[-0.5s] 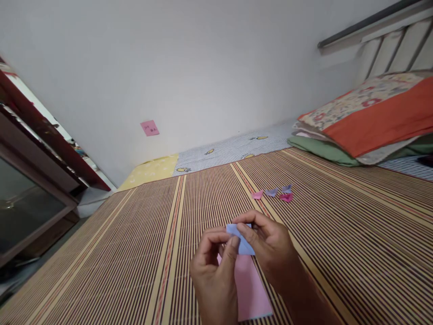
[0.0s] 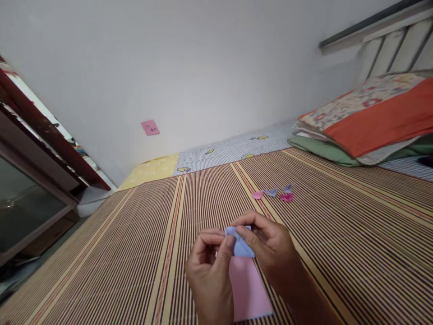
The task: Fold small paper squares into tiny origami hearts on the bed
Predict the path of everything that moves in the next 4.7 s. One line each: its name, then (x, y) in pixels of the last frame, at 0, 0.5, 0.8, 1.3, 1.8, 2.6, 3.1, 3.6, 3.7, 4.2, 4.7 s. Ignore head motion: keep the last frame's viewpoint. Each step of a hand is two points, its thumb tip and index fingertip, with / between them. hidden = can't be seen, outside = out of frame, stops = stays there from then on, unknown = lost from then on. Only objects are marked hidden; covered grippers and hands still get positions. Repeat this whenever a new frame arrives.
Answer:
folded light blue paper: (240, 243) (240, 245) (240, 248) (233, 246) (227, 242) (236, 248) (246, 260) (242, 236) (241, 236) (239, 241) (239, 241)
left hand: (231, 236)/(225, 245) (230, 234)/(223, 244) (231, 234)/(224, 231) (225, 233)/(224, 241) (218, 231)/(216, 238) (226, 234)/(226, 245) (239, 241)/(238, 253) (246, 241)/(242, 242) (244, 241)/(243, 243) (244, 238)/(243, 250) (237, 233)/(241, 251)
right hand: (238, 226)/(234, 232) (237, 228)/(232, 236) (235, 231)/(232, 237) (229, 235)/(227, 229) (228, 244)/(239, 257) (243, 243)/(245, 248) (239, 253)/(250, 263) (239, 229)/(243, 240) (239, 230)/(241, 240) (237, 232)/(240, 240) (241, 226)/(241, 233)

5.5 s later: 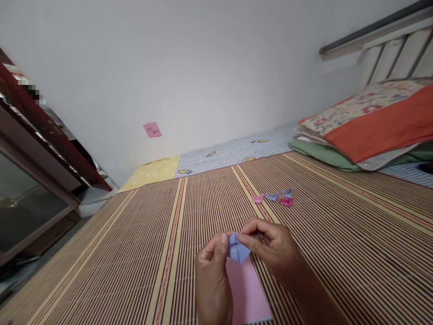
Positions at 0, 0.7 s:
left hand: (226, 233)/(234, 237) (227, 237)/(226, 233)

